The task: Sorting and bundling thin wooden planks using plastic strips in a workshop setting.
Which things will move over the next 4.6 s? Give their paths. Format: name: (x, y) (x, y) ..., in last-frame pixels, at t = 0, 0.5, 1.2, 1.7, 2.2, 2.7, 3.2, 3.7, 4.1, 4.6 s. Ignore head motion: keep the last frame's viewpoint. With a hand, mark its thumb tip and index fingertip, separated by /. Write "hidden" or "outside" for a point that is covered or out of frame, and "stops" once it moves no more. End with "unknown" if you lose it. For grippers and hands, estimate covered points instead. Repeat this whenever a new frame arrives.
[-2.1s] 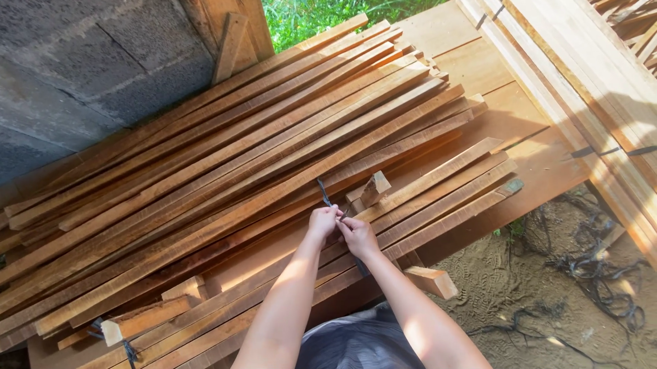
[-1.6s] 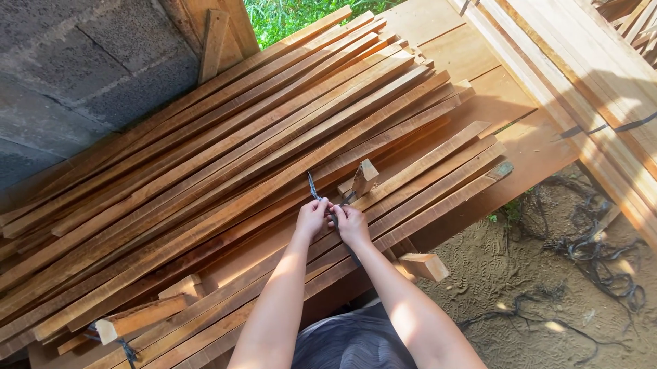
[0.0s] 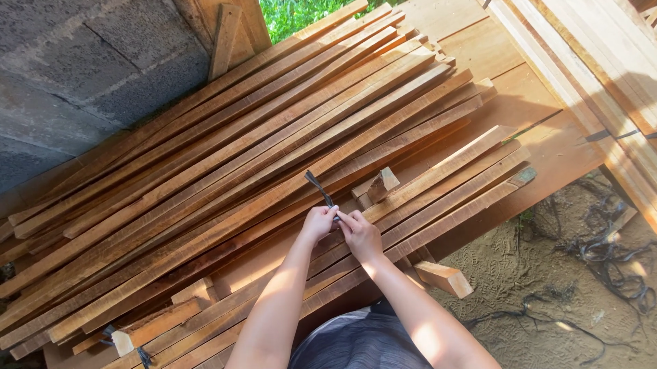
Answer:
black plastic strip: (335, 213) (336, 215) (345, 221) (343, 220) (339, 222) (346, 222) (342, 214) (339, 220) (343, 223) (345, 224)
left hand: (337, 209)/(339, 220) (327, 197)/(335, 206) (349, 212)/(354, 218) (340, 211)/(343, 222) (330, 207)/(335, 218) (348, 226)/(349, 227) (338, 208)/(345, 214) stops
right hand: (340, 225)/(337, 214) (343, 223)/(345, 231) (349, 238)/(350, 240) (347, 232)/(351, 233) (347, 244)/(350, 246) (348, 242)/(351, 245) (347, 234)/(350, 234) (348, 232)/(351, 232) (352, 237)/(353, 239) (354, 237)/(354, 238)

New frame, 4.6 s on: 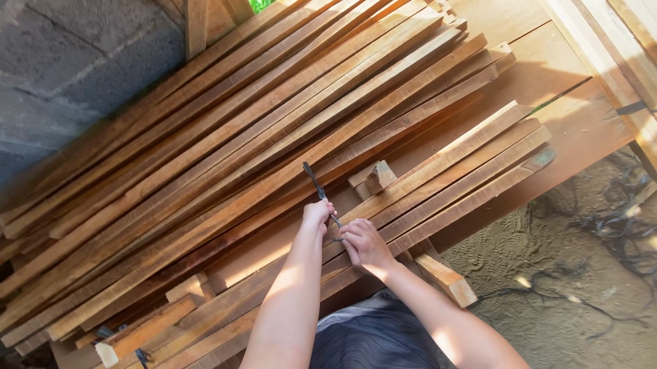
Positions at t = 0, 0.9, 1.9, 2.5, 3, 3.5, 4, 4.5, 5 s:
black plastic strip: (336, 220) (327, 206) (330, 214) (334, 216) (336, 218) (345, 227) (334, 223) (337, 218) (338, 219)
left hand: (327, 201)/(333, 206) (324, 196)/(331, 198) (331, 214)/(330, 211) (333, 216)/(332, 214) (332, 213)/(332, 213) (340, 204)/(335, 206) (334, 199)/(331, 199) (338, 220)/(338, 219) (338, 222)/(339, 221)
right hand: (341, 239)/(342, 240) (327, 214)/(330, 219) (327, 218)/(331, 212) (335, 221)/(335, 224) (337, 220)/(339, 218) (343, 252)/(353, 252) (331, 212)/(334, 213) (325, 204)/(328, 206) (323, 201)/(327, 208)

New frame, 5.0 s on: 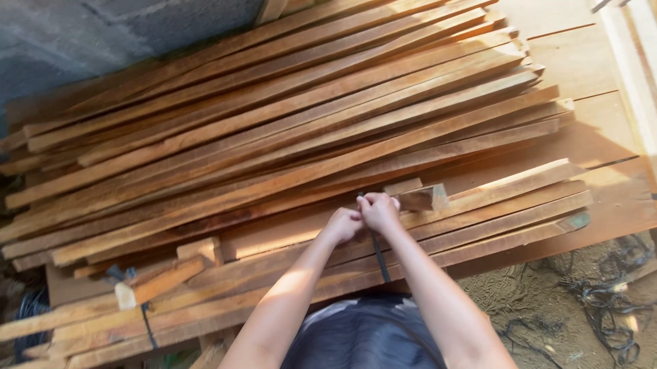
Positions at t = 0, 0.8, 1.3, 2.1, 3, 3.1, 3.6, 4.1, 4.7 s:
bundle of thin wooden planks: (328, 266) (316, 273) (320, 269) (326, 273) (303, 262) (296, 267) (293, 270) (299, 282) (307, 288)
black plastic strip: (368, 223) (366, 225) (369, 225) (370, 231) (359, 229) (359, 229) (361, 222) (380, 259) (392, 291)
left hand: (366, 226)/(366, 225) (350, 273)/(325, 235) (360, 240)/(346, 233) (388, 253)/(360, 239) (265, 252)/(260, 247) (266, 259)/(257, 250) (269, 272)/(258, 255) (272, 295)/(249, 263) (270, 326)/(253, 295)
right hand: (359, 202)/(360, 210) (362, 221)/(366, 223) (394, 273)/(392, 281) (390, 252)/(383, 263) (306, 253)/(317, 232) (305, 261)/(319, 237) (294, 267)/(322, 244) (305, 288)/(325, 240) (337, 308)/(340, 273)

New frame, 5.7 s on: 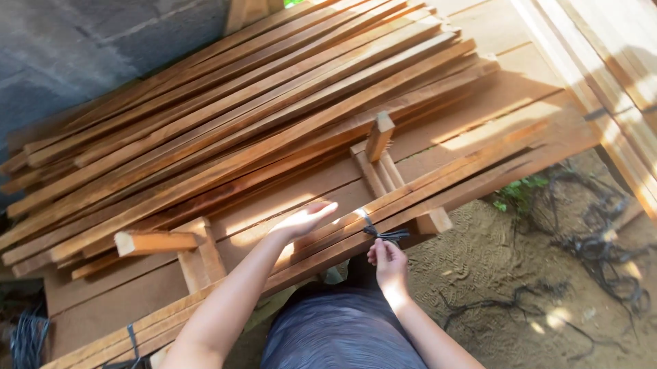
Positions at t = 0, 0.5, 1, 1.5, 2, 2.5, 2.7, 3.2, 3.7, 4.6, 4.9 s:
bundle of thin wooden planks: (313, 249) (338, 246) (333, 250) (328, 251) (298, 262) (298, 259) (298, 261) (268, 284) (201, 326) (188, 332) (195, 328)
black plastic strip: (376, 234) (364, 247) (358, 251) (362, 246) (382, 229) (383, 219) (385, 221) (393, 208) (393, 208) hidden hidden
left hand: (335, 208)/(331, 211) (395, 205)/(377, 217) (389, 213)/(372, 220) (371, 212)/(366, 208) (280, 295)/(277, 252) (275, 285)/(274, 258) (278, 286)/(272, 253) (245, 331)/(226, 323) outside outside/(143, 361) outside/(134, 367)
right hand: (377, 243)/(370, 250) (398, 212)/(378, 219) (406, 218)/(384, 224) (374, 227)/(371, 252) (313, 278)/(308, 247) (313, 277)/(311, 240) (311, 279)/(306, 243) (269, 284)/(274, 260) (118, 348)/(132, 335) outside/(109, 364) (115, 348)/(140, 336)

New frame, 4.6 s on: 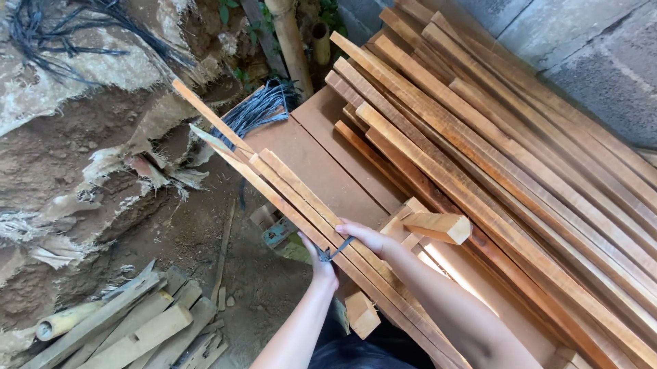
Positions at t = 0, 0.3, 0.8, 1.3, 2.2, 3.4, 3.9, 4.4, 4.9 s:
bundle of thin wooden planks: (400, 307) (397, 304) (414, 311) (462, 340) (469, 351) (505, 340) (489, 333) (488, 342) (508, 356)
left hand: (297, 231)/(317, 224) (297, 230)/(315, 223) (331, 287)/(328, 285) (466, 339)/(459, 348) (460, 332)/(462, 347) outside/(470, 360) (458, 350)/(506, 343) (458, 351)/(504, 350) outside/(555, 357)
right hand: (335, 227)/(327, 217) (345, 219)/(343, 218) (393, 244)/(391, 244) (509, 358)/(494, 344) (492, 333)/(466, 339) (531, 359)/(523, 359) outside outside outside

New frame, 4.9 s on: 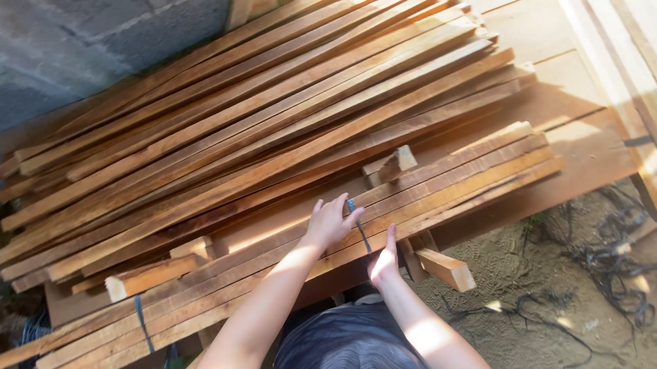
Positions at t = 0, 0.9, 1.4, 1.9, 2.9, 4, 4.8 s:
bundle of thin wooden planks: (308, 251) (310, 248) (284, 260) (269, 273) (290, 280) (318, 285) (349, 287)
black plastic strip: (358, 223) (370, 222) (355, 219) (364, 229) (382, 249) (378, 256) (378, 276)
left hand: (361, 214)/(346, 197) (357, 258)/(344, 220) (244, 285)/(269, 279) (244, 288)/(264, 273) (285, 305)/(285, 292) (353, 266)/(343, 259) (412, 246)/(404, 248)
right hand: (394, 213)/(382, 230) (369, 245)/(368, 257) (261, 248)/(291, 237) (246, 254)/(273, 248) (273, 314)/(286, 274) (370, 289)/(367, 284) (427, 248)/(409, 257)

